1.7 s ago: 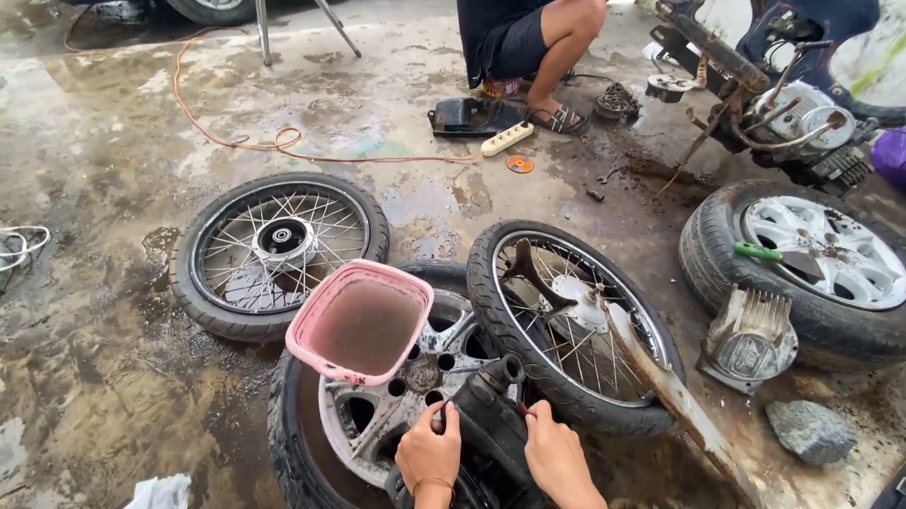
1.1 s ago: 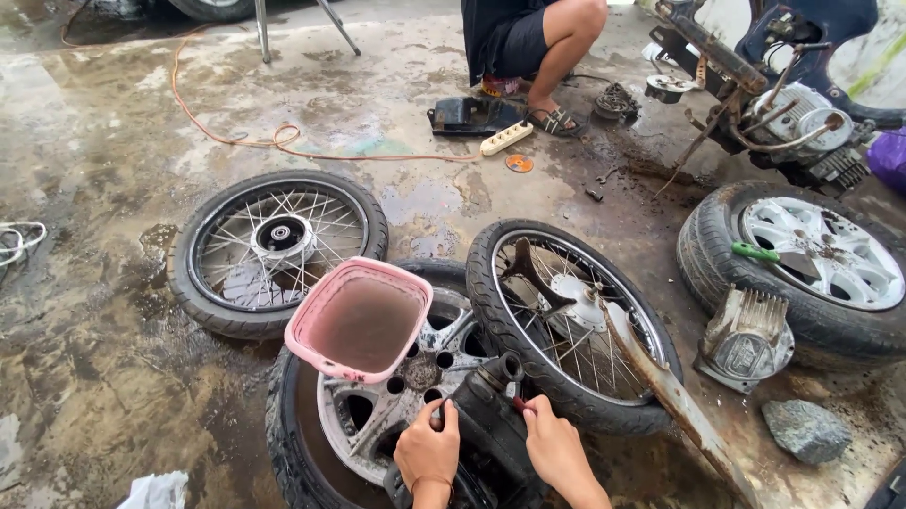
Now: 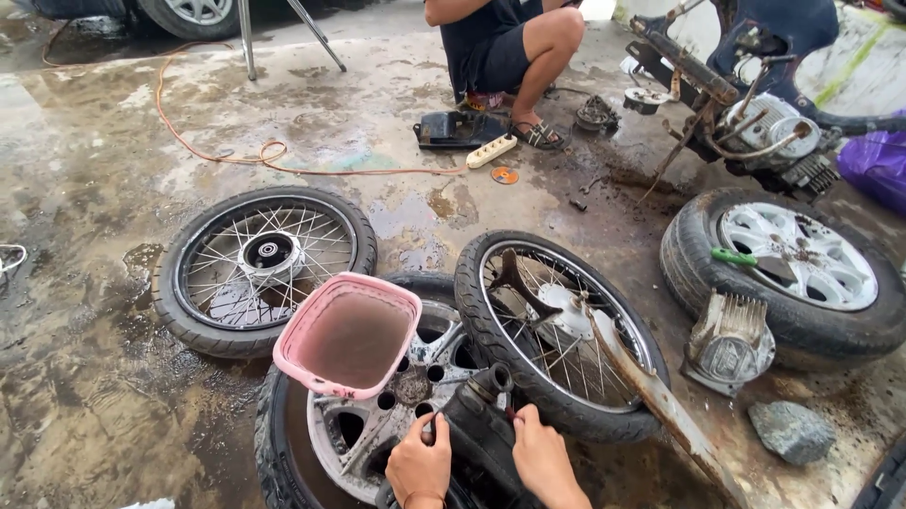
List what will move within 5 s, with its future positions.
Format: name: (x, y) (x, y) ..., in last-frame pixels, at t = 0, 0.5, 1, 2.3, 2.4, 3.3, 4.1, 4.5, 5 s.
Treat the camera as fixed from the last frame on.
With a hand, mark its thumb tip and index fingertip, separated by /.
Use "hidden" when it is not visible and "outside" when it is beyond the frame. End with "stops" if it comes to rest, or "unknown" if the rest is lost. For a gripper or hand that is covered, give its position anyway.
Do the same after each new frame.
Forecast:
reddish-brown sandpaper: (511, 416) (512, 418) (519, 418) (511, 422) (512, 413) (522, 414) (532, 402) (441, 335) (407, 344)
left hand: (440, 419)/(438, 418) (439, 418)/(437, 419) (440, 419)/(438, 418) (440, 418)/(438, 417) (440, 418)/(438, 417) (440, 417)/(440, 417) (443, 422)/(438, 419) (423, 423)/(428, 413) (426, 421)/(412, 410)
right hand: (519, 420)/(520, 427) (522, 426)/(521, 430) (529, 425)/(526, 430) (515, 435)/(516, 436) (518, 423)/(520, 426) (529, 420)/(529, 428) (546, 403)/(543, 400) (416, 350)/(405, 331) (419, 356)/(403, 345)

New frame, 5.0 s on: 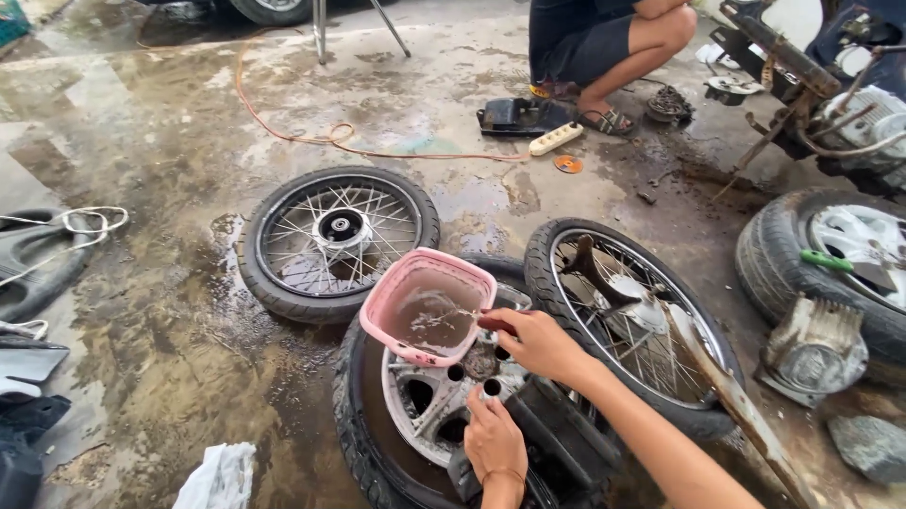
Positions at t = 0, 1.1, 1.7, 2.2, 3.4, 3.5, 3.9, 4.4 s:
reddish-brown sandpaper: (488, 322) (599, 461) (573, 432) (547, 400) (582, 446) (569, 430) (541, 402) (545, 402)
left hand: (495, 401)/(481, 389) (503, 398)/(507, 399) (498, 399)/(505, 396) (497, 398)/(500, 396) (498, 396)/(491, 390) stops
right hand: (501, 335)/(483, 324) outside/(563, 450) (562, 475)/(546, 428) (543, 432)/(521, 393) (566, 480)/(549, 442) (554, 466)/(540, 426) (521, 443)/(516, 397) (524, 435)/(517, 397)

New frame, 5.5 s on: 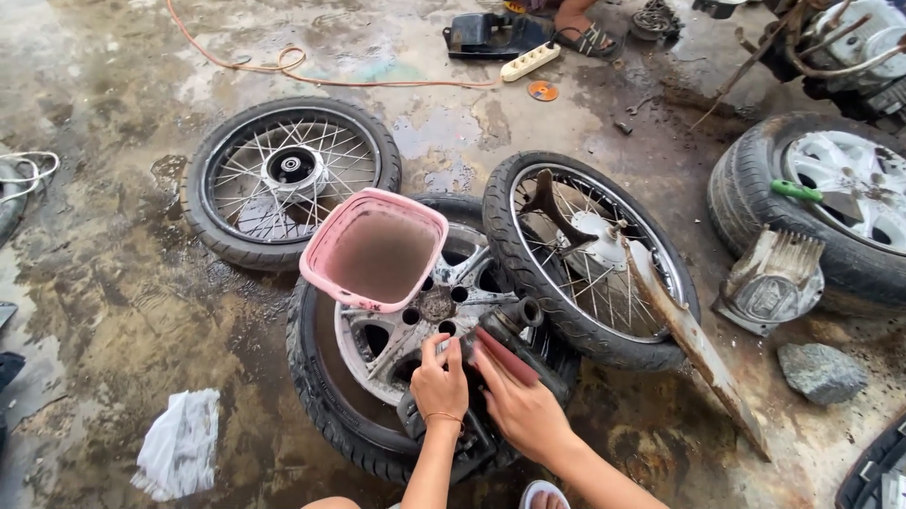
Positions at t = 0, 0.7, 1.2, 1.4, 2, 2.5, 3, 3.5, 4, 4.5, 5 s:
reddish-brown sandpaper: (505, 355) (502, 352) (498, 343) (490, 338) (521, 352) (532, 367) (541, 385) (505, 348) (552, 396) (515, 360) (511, 355)
left hand: (453, 340)/(451, 340) (457, 341)/(454, 342) (462, 342)/(455, 343) (459, 341)/(454, 343) (462, 336)/(454, 341) (455, 336)/(456, 333) (467, 336)/(467, 338) (468, 343)/(470, 346) stops
right hand: (488, 393)/(478, 352) (477, 391)/(470, 348) (475, 380)/(466, 340) (471, 376)/(460, 338) (502, 386)/(488, 345) (529, 401)/(500, 367) (532, 409)/(508, 378) (487, 369)/(470, 340) (529, 422)/(510, 390) (493, 393)/(477, 357) (495, 387)/(472, 351)

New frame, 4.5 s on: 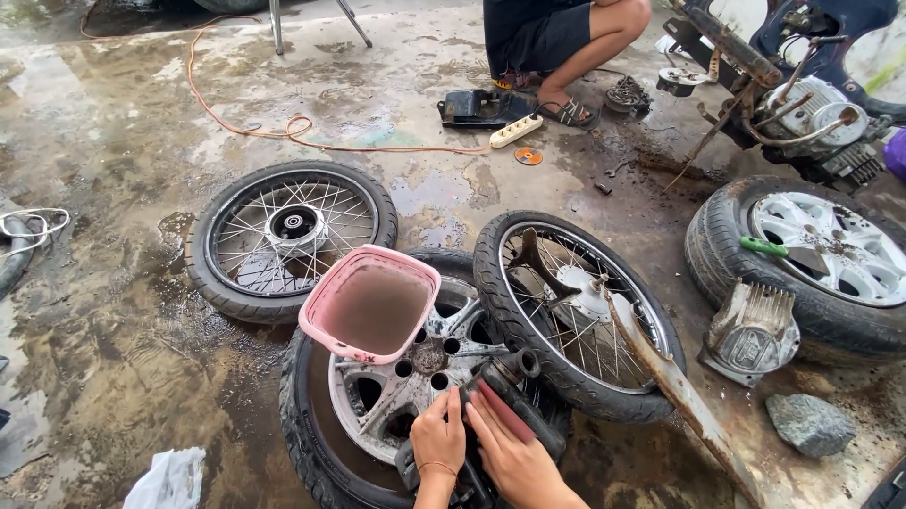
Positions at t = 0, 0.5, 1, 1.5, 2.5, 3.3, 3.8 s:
reddish-brown sandpaper: (505, 410) (501, 405) (536, 445) (482, 385) (512, 416) (498, 399) (518, 420)
left hand: (453, 393)/(460, 404) (455, 392)/(461, 403) (448, 390)/(449, 382) (453, 392)/(448, 385) (455, 390)/(454, 391) stops
right hand: (485, 445)/(468, 408) (486, 439)/(463, 402) (503, 482)/(495, 437) (461, 417)/(447, 378) (473, 456)/(471, 405) (459, 438)/(459, 391) (480, 458)/(477, 409)

